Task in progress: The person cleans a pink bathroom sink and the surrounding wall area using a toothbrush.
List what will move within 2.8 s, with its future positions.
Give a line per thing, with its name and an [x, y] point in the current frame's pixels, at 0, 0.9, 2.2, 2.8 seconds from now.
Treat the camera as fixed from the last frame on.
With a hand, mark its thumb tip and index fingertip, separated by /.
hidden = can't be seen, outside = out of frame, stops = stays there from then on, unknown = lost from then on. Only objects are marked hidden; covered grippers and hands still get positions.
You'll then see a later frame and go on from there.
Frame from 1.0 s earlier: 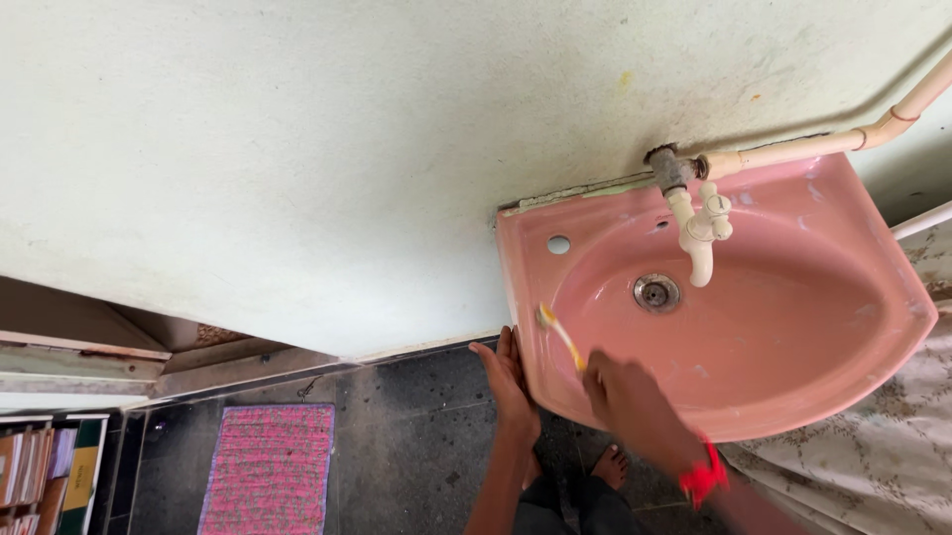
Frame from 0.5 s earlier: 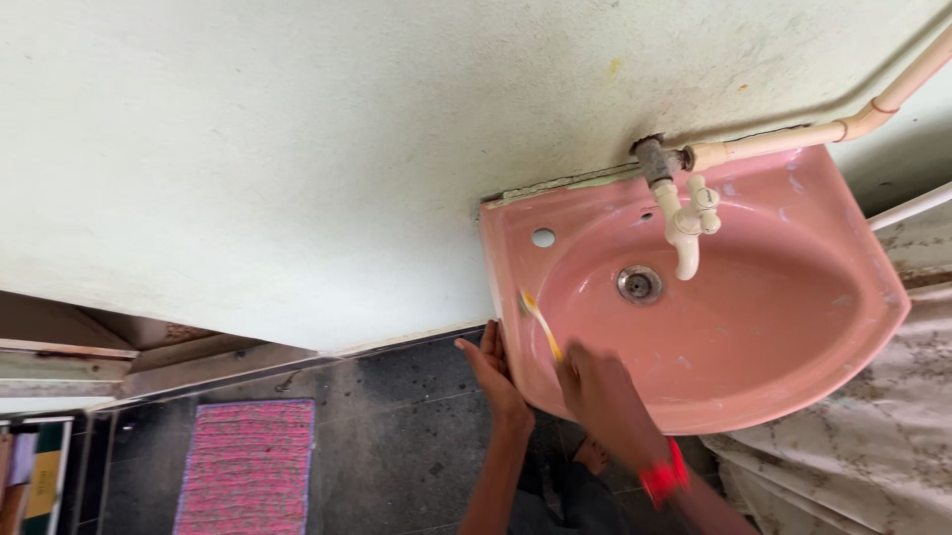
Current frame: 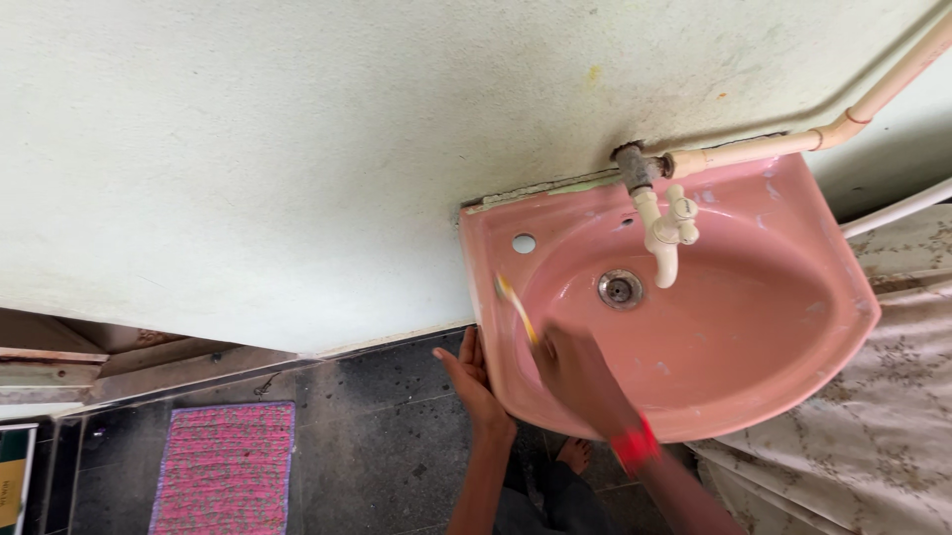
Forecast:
yellow and white toothbrush: [521, 312] [524, 324] [515, 307] [544, 258]
left hand: [437, 353]/[472, 328] [442, 354]/[454, 326] [438, 351]/[446, 323] [446, 348]/[454, 325]
right hand: [537, 348]/[553, 355] [539, 365]/[549, 367] [529, 337]/[539, 339] [550, 289]/[561, 295]

